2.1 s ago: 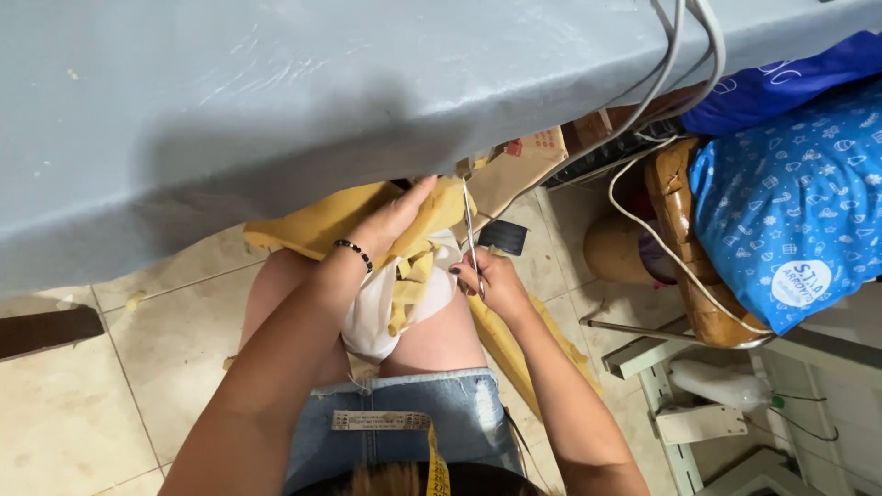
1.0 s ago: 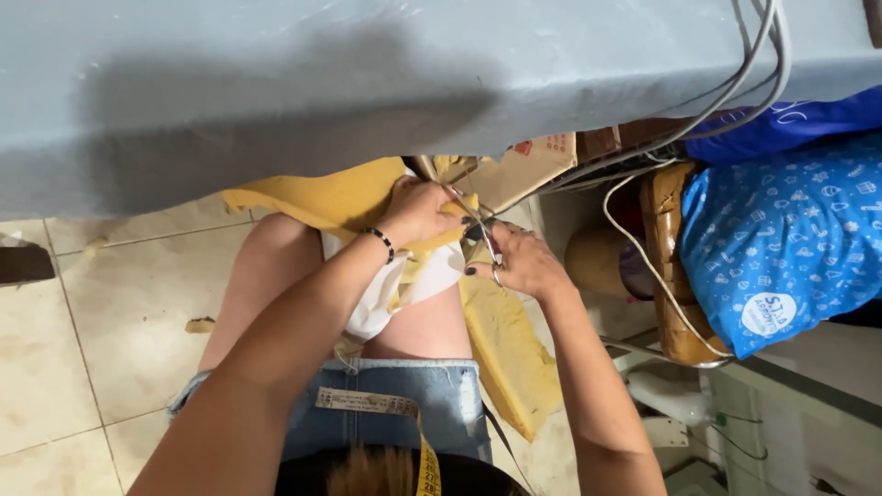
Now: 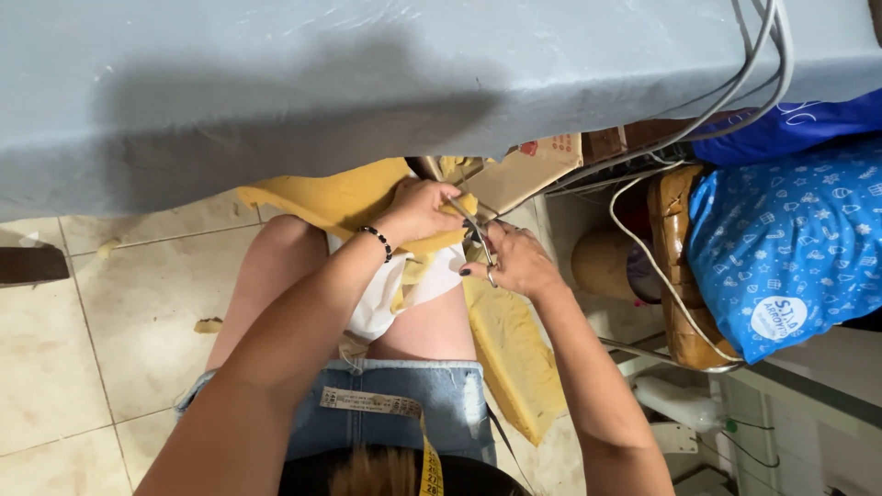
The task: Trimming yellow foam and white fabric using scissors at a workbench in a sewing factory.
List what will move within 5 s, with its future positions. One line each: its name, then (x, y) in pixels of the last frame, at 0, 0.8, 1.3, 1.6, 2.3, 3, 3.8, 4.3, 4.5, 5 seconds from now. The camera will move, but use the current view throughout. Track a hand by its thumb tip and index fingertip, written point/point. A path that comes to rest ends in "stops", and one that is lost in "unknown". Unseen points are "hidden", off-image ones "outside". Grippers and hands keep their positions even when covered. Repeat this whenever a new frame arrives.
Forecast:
metal scissors: (477, 229) (481, 233) (493, 235) (482, 239) (477, 235) (476, 238) (474, 236) (475, 232) (482, 231) (493, 206)
left hand: (469, 228)/(463, 200) (457, 226)/(455, 215) (460, 215)/(457, 194) (460, 226)/(456, 201) (464, 227)/(457, 205) (462, 232)/(459, 210) (462, 231)/(458, 209) (466, 230)/(458, 212) (463, 221)/(457, 202) (469, 208)/(471, 179)
right hand: (461, 272)/(488, 248) (468, 270)/(487, 255) (485, 274)/(505, 270) (479, 291)/(497, 261) (462, 275)/(484, 249) (462, 281)/(478, 261) (460, 271)/(484, 260) (466, 268)/(487, 261) (474, 265)/(492, 264) (461, 237)/(468, 225)

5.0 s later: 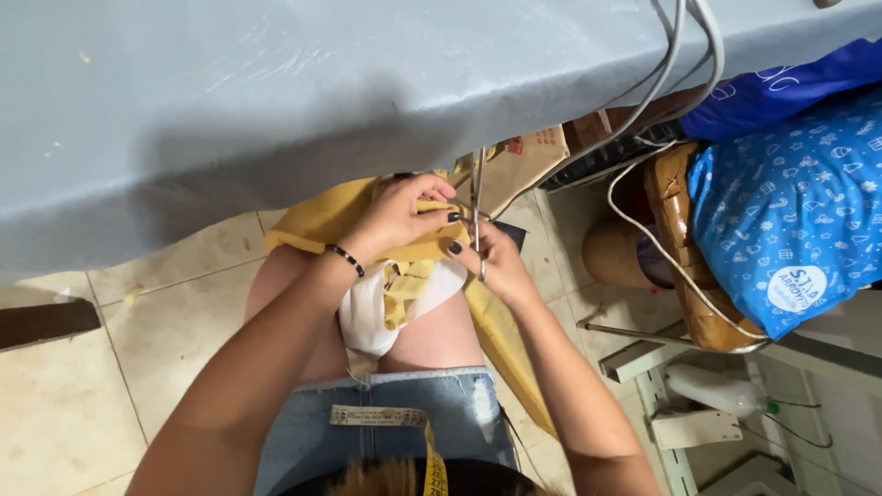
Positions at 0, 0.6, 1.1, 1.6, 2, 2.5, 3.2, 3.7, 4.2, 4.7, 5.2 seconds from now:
metal scissors: (475, 214) (502, 210) (499, 192) (477, 235) (468, 221) (478, 233) (474, 231) (472, 231) (473, 242) (456, 230) (476, 239)
yellow foam piece: (351, 220) (386, 218) (350, 215) (357, 213) (361, 210) (359, 214) (371, 213) (366, 214) stops
left hand: (452, 218)/(451, 190) (393, 209)/(379, 179) (453, 241)/(434, 196) (435, 203)/(424, 203) (446, 203)/(434, 202) (456, 209)/(434, 200) (468, 206)/(449, 205) (463, 205)/(441, 204) (447, 199)/(433, 190) (446, 197)/(428, 183) (450, 193)/(427, 174)
right hand: (447, 247)/(454, 234) (459, 240)/(464, 222) (460, 224)/(468, 205) (460, 276)/(474, 260) (452, 259)/(469, 255) (460, 267)/(477, 272) (455, 271)/(474, 255) (456, 266)/(473, 268) (456, 287)/(477, 275) (435, 261)/(454, 268) (457, 275)/(472, 278)

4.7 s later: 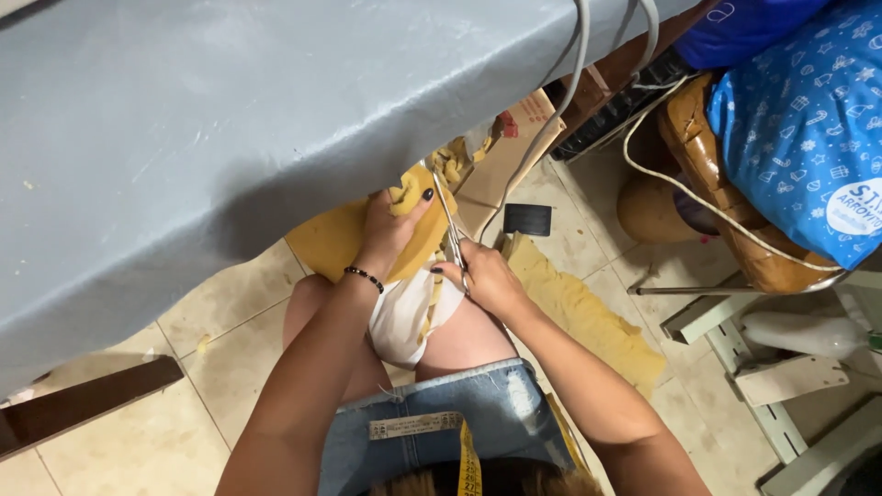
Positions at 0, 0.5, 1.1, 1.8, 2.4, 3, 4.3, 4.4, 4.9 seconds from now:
metal scissors: (452, 229) (474, 233) (460, 228) (484, 223) (468, 227) (475, 230) (499, 212) (500, 207) (497, 228)
yellow foam piece: (358, 237) (361, 238) (359, 240) (362, 242) (366, 245) (366, 245) (375, 243) stops
left hand: (435, 199)/(417, 188) (437, 194)/(413, 180) (439, 204)/(426, 192) (429, 199)/(412, 185) (444, 205)/(432, 195) (449, 215)/(437, 198) (429, 227)/(422, 194) (437, 218)/(424, 189) (444, 216)/(438, 196)
right hand: (437, 264)/(459, 266) (461, 272)/(479, 272) (447, 265)/(467, 253) (476, 267)/(484, 259) (455, 268)/(477, 259) (471, 279)/(487, 252) (475, 238)/(479, 236) (477, 241)/(477, 227) (498, 285)/(509, 251)

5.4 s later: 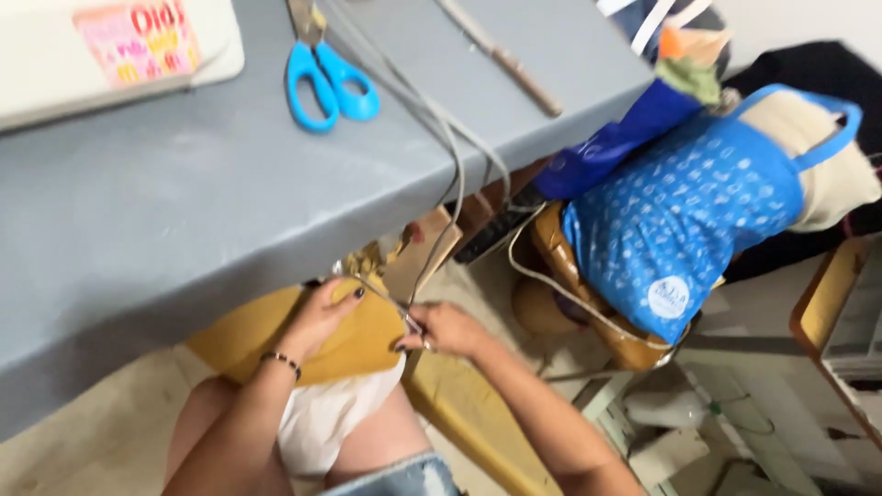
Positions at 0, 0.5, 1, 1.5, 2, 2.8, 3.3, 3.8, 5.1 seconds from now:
metal scissors: (397, 307) (407, 306) (397, 310) (406, 310) (399, 312) (408, 300) (402, 298) (407, 324) (392, 328)
yellow foam piece: (303, 335) (293, 335) (287, 348) (288, 345) (292, 344) (299, 333) (299, 335) (293, 339) (283, 344)
left hand: (365, 298)/(356, 283) (354, 307)/(346, 287) (368, 303)/(364, 294) (364, 314)/(352, 277) (381, 313)/(348, 267) (377, 320)/(362, 294) (373, 325)/(363, 308) (366, 322)/(352, 320) (354, 312)/(344, 304)
right hand: (393, 347)/(413, 331) (414, 352)/(431, 329) (406, 347)/(425, 328) (420, 355)/(437, 321) (414, 349)/(431, 328) (398, 321)/(404, 313) (401, 337)/(417, 326) (419, 375)/(429, 349) (391, 374)/(414, 359)

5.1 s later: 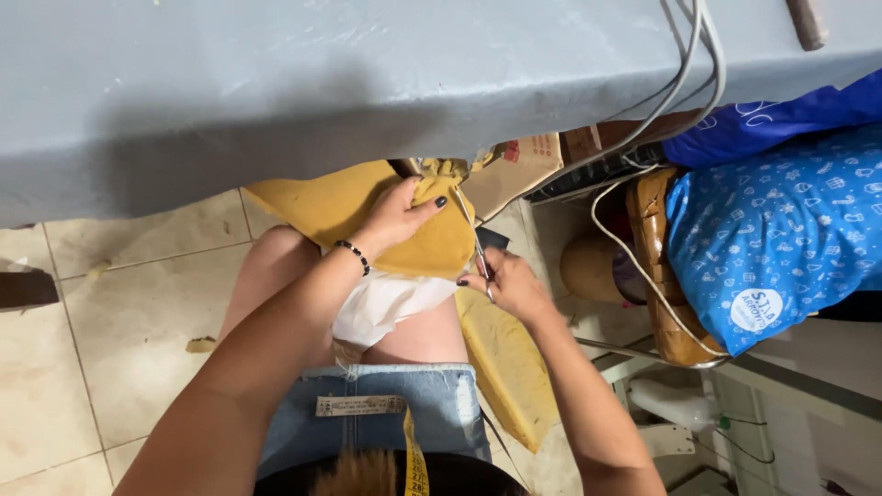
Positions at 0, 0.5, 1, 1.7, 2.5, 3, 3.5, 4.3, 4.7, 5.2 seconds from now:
metal scissors: (474, 237) (502, 235) (473, 226) (473, 228) (483, 229) (468, 221) (494, 227) (503, 160) (517, 180) (482, 212)
yellow foam piece: (365, 214) (363, 215) (365, 216) (364, 219) (365, 218) (363, 217) (364, 216) (363, 170) (368, 175) (365, 184)
left hand: (444, 207)/(433, 196) (450, 215)/(438, 194) (444, 220)/(439, 208) (440, 224)/(432, 167) (443, 222)/(432, 158) (440, 215)/(420, 161) (446, 213)/(433, 172) (417, 162)/(422, 146) (443, 176)/(445, 165) (444, 191)/(443, 185)
right hand: (460, 281)/(484, 275) (489, 277)/(504, 272) (469, 273)/(491, 262) (478, 279)/(500, 251) (487, 278)/(513, 254) (477, 264)/(495, 247) (486, 269)/(498, 267) (475, 161)/(479, 176) (491, 194)/(491, 197) (461, 247)/(474, 241)

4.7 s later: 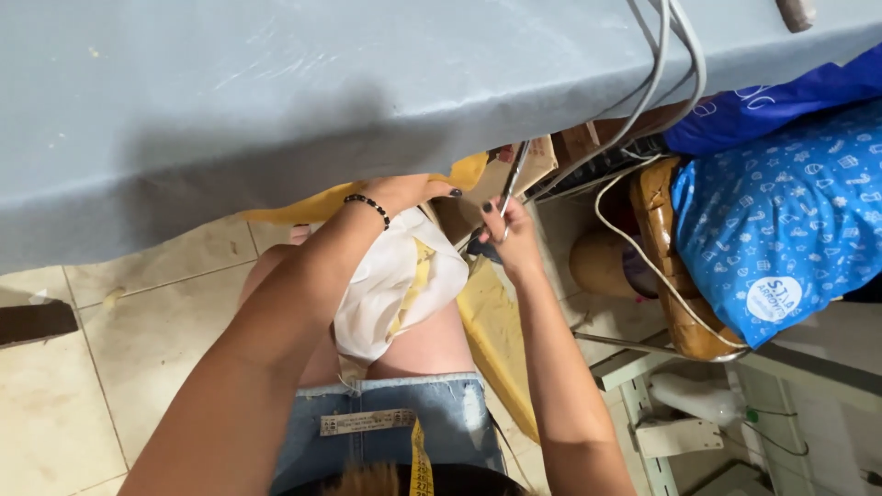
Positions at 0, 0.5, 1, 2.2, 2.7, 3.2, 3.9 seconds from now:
metal scissors: (509, 186) (476, 221) (480, 218) (476, 216) (457, 212) (472, 221) (469, 227)
yellow foam piece: (358, 193) (357, 201) (360, 201) (352, 200) (344, 205) (345, 208) (353, 206)
left hand: (434, 188)/(435, 177) (437, 202)/(436, 196) (440, 218)/(434, 186) (436, 202)/(441, 181) (438, 197)/(429, 193) (434, 196)/(425, 198) (432, 211)/(439, 182)
right hand: (483, 203)/(484, 206) (457, 259)/(471, 250) (462, 248)/(473, 256) (456, 242)/(464, 252) (434, 232)/(450, 241) (453, 251)/(462, 259) (449, 251)/(462, 263)

